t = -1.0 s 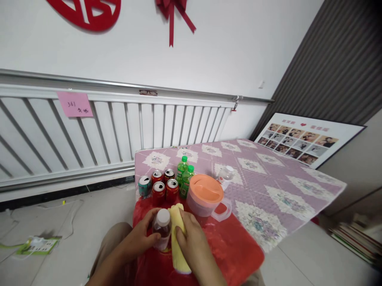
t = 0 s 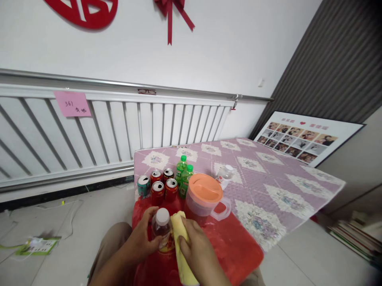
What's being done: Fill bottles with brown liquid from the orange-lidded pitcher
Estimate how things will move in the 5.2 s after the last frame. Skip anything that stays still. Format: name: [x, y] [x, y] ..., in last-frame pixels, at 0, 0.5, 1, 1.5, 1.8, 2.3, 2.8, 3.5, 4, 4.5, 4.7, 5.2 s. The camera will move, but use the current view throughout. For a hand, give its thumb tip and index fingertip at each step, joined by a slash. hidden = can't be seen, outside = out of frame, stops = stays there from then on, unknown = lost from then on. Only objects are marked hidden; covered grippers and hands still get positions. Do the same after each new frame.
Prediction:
folded yellow cloth: [181, 248] [178, 248] [177, 234] [183, 238] [177, 238] [176, 230] [179, 249] [165, 251] [181, 243] [184, 246] [179, 239] [179, 240]
right hand: [186, 236]/[178, 217] [182, 236]/[177, 217] [181, 224]/[176, 205] [186, 229]/[180, 209] [180, 229]/[173, 211] [179, 223]/[174, 203] [184, 239]/[178, 219] [177, 275]/[164, 241] [185, 240]/[180, 216] [188, 244]/[182, 220] [183, 230]/[180, 208] [182, 229]/[178, 209]

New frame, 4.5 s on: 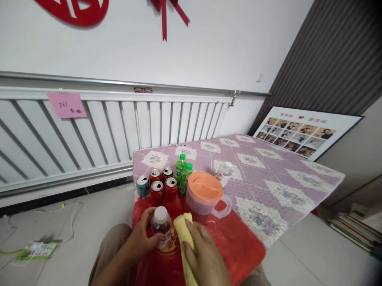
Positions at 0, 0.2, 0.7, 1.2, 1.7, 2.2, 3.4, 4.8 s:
folded yellow cloth: [184, 246] [179, 239] [180, 240] [180, 237] [175, 239] [176, 231] stops
right hand: [189, 244]/[182, 220] [184, 230]/[180, 207] [183, 229]/[178, 209] [183, 227]/[178, 207] [181, 247]/[174, 223] [181, 239]/[176, 217] [184, 240]/[178, 219] [183, 245]/[177, 221]

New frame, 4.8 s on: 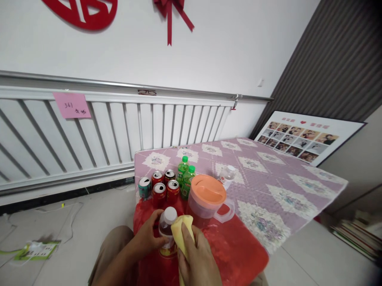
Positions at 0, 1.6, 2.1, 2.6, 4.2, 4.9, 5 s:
folded yellow cloth: [180, 237] [181, 240] [163, 211] [177, 219] [197, 252] [192, 251] [194, 253]
right hand: [185, 249]/[180, 224] [196, 261]/[181, 233] [165, 223]/[159, 211] [188, 231]/[175, 218] [208, 254]/[206, 235] [194, 237]/[195, 223] [196, 240]/[194, 227]

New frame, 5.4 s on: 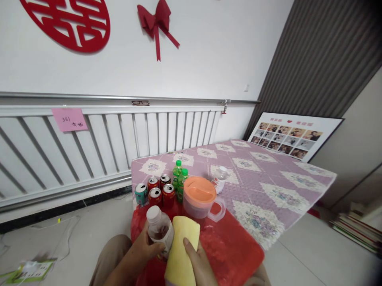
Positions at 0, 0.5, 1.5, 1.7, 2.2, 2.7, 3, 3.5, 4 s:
folded yellow cloth: [182, 249] [178, 247] [176, 248] [175, 255] [176, 251] [179, 244] [181, 254] [181, 255] [180, 242]
right hand: [185, 235]/[180, 232] [180, 234]/[180, 224] [177, 237]/[181, 217] [176, 248]/[175, 227] [175, 239]/[173, 222] [179, 231]/[180, 212] [179, 242]/[178, 224] [180, 243]/[177, 225] [181, 232]/[178, 212]

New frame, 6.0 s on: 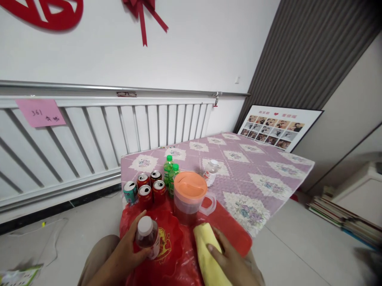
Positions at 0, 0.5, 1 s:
folded yellow cloth: [208, 253] [203, 247] [200, 242]
right hand: [211, 243]/[212, 227] [204, 248]/[204, 227] [199, 253]/[202, 231]

